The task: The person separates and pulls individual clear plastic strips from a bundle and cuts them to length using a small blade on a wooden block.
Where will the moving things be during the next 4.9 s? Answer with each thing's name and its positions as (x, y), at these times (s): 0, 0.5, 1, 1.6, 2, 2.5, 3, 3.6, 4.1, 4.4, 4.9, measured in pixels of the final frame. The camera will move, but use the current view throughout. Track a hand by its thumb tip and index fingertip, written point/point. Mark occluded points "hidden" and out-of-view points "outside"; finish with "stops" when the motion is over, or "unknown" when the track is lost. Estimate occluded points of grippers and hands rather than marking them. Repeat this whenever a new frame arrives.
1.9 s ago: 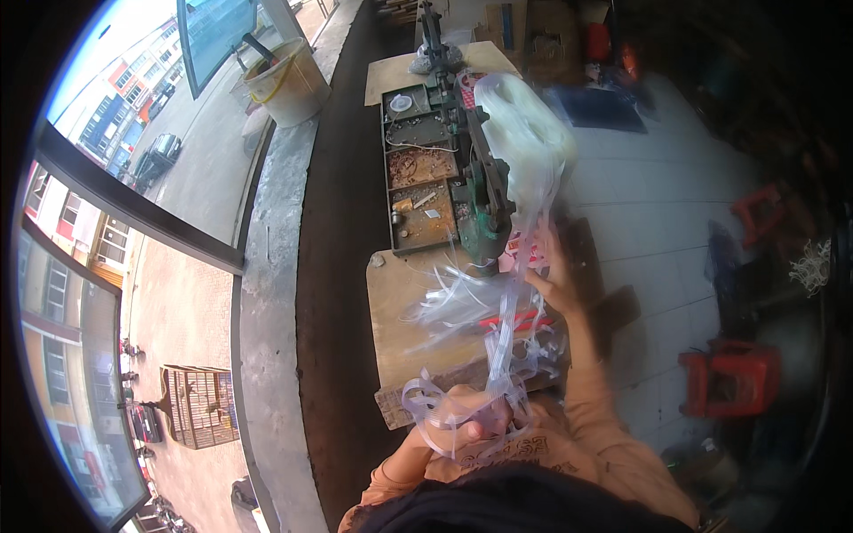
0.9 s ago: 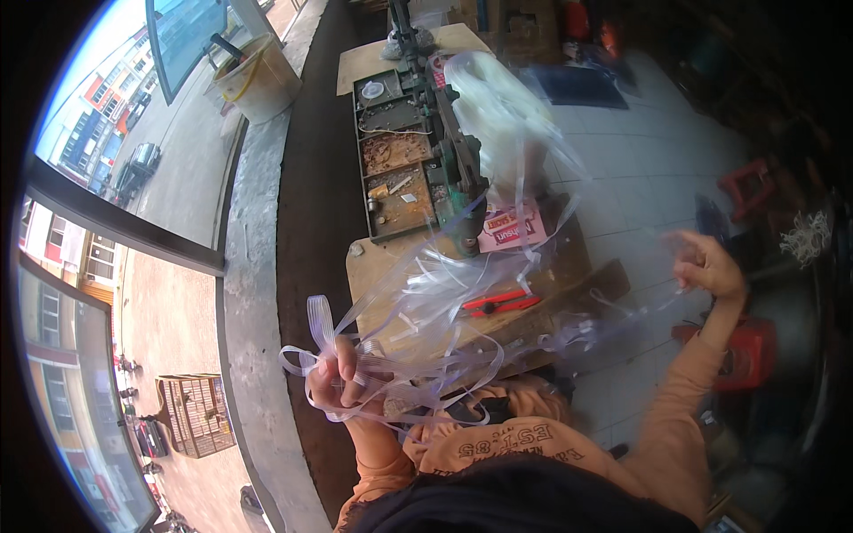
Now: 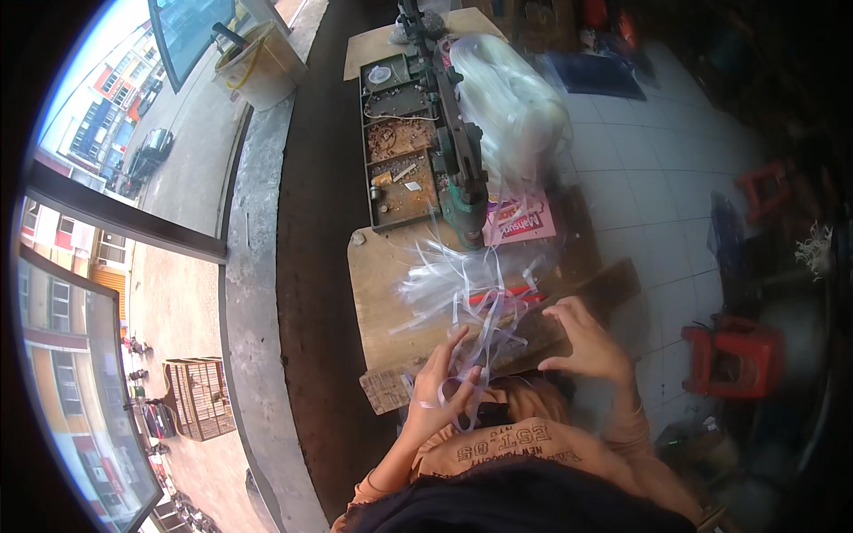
bunch of long clear plastic strips: (482, 344) (589, 314) (515, 385) (538, 415) (545, 367) (562, 269) (558, 222) (509, 257) (557, 350) (505, 362) (518, 351)
left hand: (479, 375)/(469, 334) (545, 447)/(564, 396) (495, 493)/(519, 468) (518, 472)/(525, 462) (472, 392)/(486, 361) (388, 319)/(401, 321) (367, 253)/(373, 263) (323, 296)/(327, 296) (480, 380)/(491, 363) (470, 372)/(464, 362) (438, 355)/(440, 345)
right hand: (540, 364)/(547, 300) (653, 274)/(645, 280) (577, 382)/(573, 308) (537, 426)/(525, 412) (627, 342)/(631, 332) (732, 229)/(728, 235) (748, 243)/(742, 245) (728, 267)/(729, 267) (478, 395)/(475, 350) (529, 359)/(531, 350) (588, 338)/(591, 331)

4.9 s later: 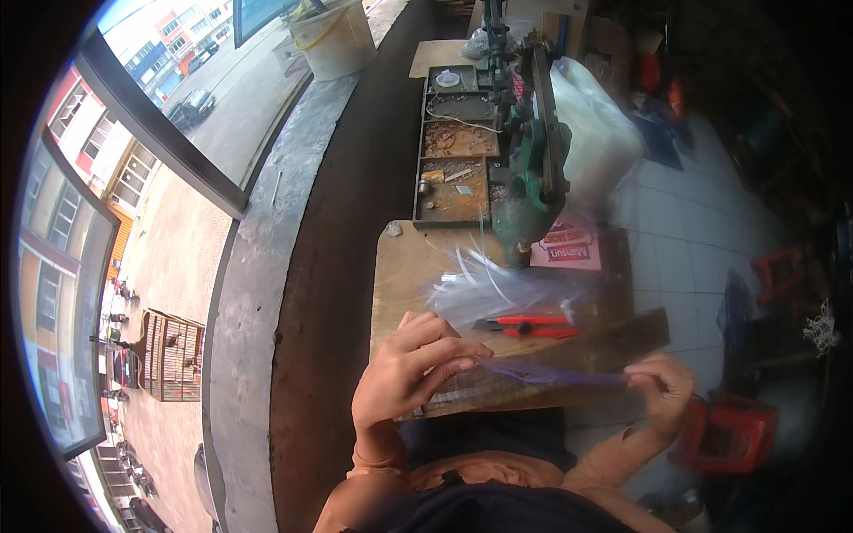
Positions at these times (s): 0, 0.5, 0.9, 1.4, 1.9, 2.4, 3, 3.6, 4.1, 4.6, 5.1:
bunch of long clear plastic strips: (557, 377) (568, 372) (518, 393) (518, 392) (522, 393) (528, 394) (561, 355) (550, 356) (505, 388) (502, 384) (495, 383)
long wooden block with metal stop: (530, 369) (530, 369) (530, 369) (530, 369) (530, 369) (530, 369) (517, 378) (508, 365) stops
left hand: (471, 367)/(476, 355) (498, 388)/(508, 376) (518, 390)/(502, 359) (501, 384)/(515, 378) (520, 399)/(533, 392) (521, 396)/(511, 388) (464, 423)/(435, 374) (449, 394)/(426, 346) (511, 407)/(507, 374) (499, 398)/(490, 371) (485, 394)/(480, 378)
right hand: (625, 374)/(628, 368) (505, 408)/(518, 363) (519, 395)/(529, 371) (513, 403)/(526, 396) (519, 407)/(521, 400) (523, 404)/(523, 391) (567, 362)/(572, 350) (558, 359)/(560, 351) (510, 393)/(514, 376) (516, 393)/(511, 366) (511, 392)/(504, 366)

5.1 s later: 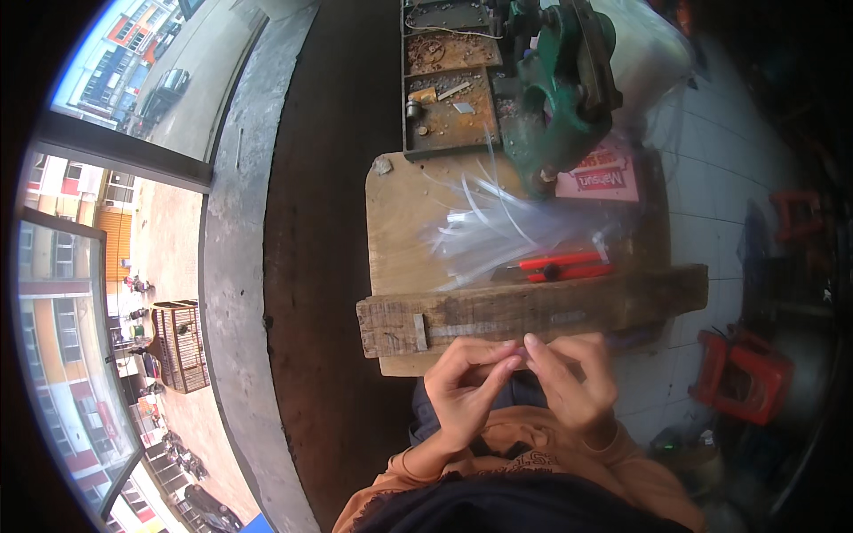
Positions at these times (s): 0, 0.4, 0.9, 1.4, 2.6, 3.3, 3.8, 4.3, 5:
bunch of long clear plastic strips: (522, 352) (516, 351) (556, 334) (509, 338) (439, 335) stops
left hand: (510, 362)/(504, 345) (508, 361)/(489, 330) (504, 352)/(491, 342) (501, 345)/(488, 339) (406, 352)/(400, 350) (404, 353)/(398, 348) (404, 352)/(397, 348) stops
right hand: (541, 359)/(533, 336) (542, 362)/(529, 335) (633, 250)/(680, 183) (521, 352)/(523, 334) (448, 330)/(450, 329) stops

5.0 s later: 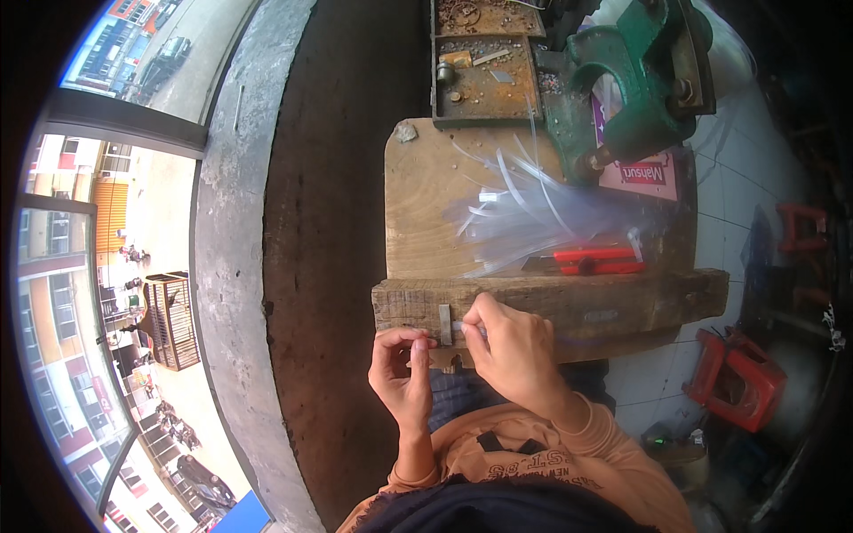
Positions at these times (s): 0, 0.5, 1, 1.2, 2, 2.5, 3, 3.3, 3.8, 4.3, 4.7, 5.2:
bunch of long clear plastic strips: (458, 326) (454, 324) (530, 327) (554, 323) (569, 325) (567, 325) (566, 323) (571, 322) (571, 323) (570, 324) (564, 324) (562, 323)
left hand: (420, 337)/(415, 333) (471, 375)/(468, 346) (466, 362)/(500, 323) (465, 359)/(510, 323) (466, 357)/(511, 322) (454, 354)/(510, 323) stops
right hand: (468, 326)/(478, 323) (464, 334)/(472, 321) (574, 325)/(576, 320) (631, 314)/(627, 308) (651, 326)/(649, 317) (647, 332)/(648, 310) (657, 317)/(656, 305) (671, 313)/(662, 306) (669, 311)/(663, 308) (670, 317)/(664, 311) (623, 346)/(619, 315) (569, 371)/(589, 315)

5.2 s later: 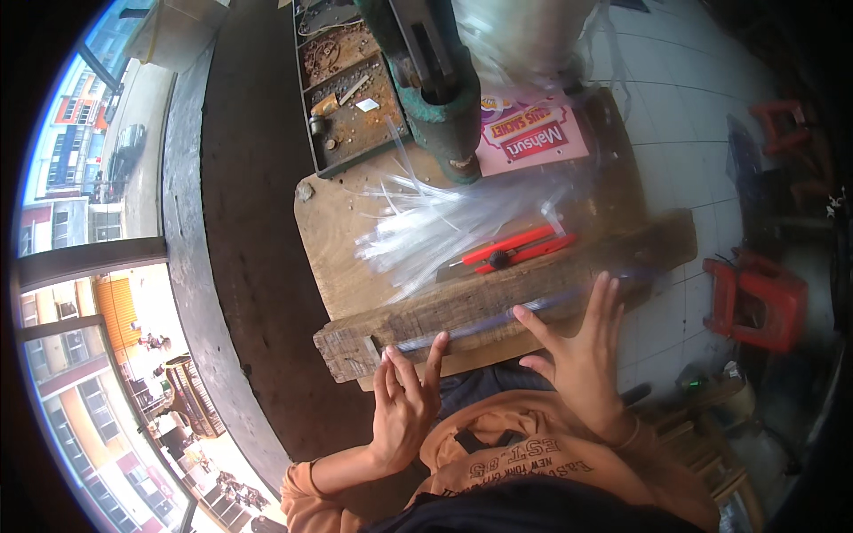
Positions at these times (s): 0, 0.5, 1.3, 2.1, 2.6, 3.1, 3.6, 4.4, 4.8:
right hand: (524, 362)/(521, 307) (567, 326)/(572, 286) (581, 294)/(577, 288) (583, 308)/(605, 307) (578, 299)/(597, 289) (583, 285)/(602, 289) (581, 280)/(592, 280) (572, 300)/(551, 293) (568, 305)/(543, 312)

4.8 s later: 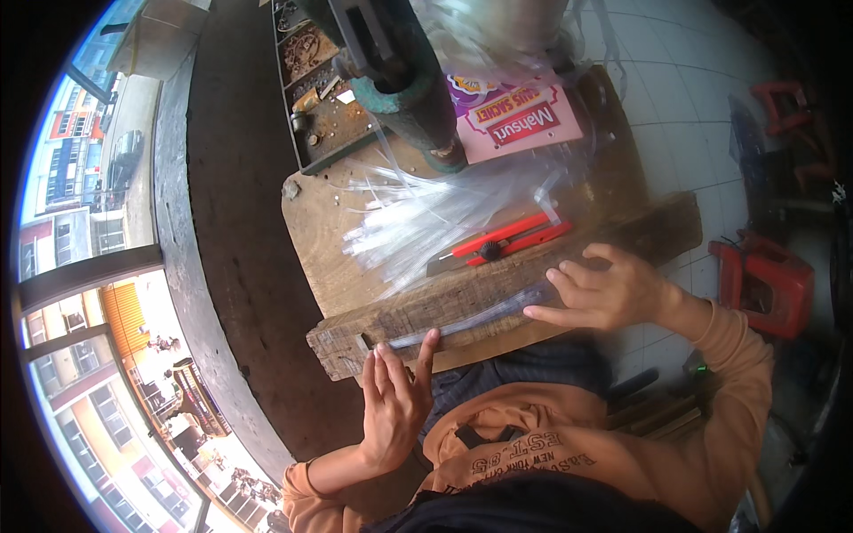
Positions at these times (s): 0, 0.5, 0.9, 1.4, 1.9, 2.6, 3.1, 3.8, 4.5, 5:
left hand: (405, 368)/(425, 332) (393, 373)/(429, 333) (411, 373)/(421, 336) (401, 372)/(424, 333) (412, 373)/(416, 336) (410, 368)/(422, 332) (393, 372)/(429, 331) (423, 381)/(404, 345) (414, 377)/(389, 352) (411, 376)/(385, 352)
right hand: (566, 297)/(539, 305) (556, 319)/(547, 304) (510, 362)/(517, 303) (550, 327)/(574, 269) (579, 307)/(599, 255) (594, 290)/(600, 251) (603, 287)/(610, 247) (623, 256)/(618, 244) stops

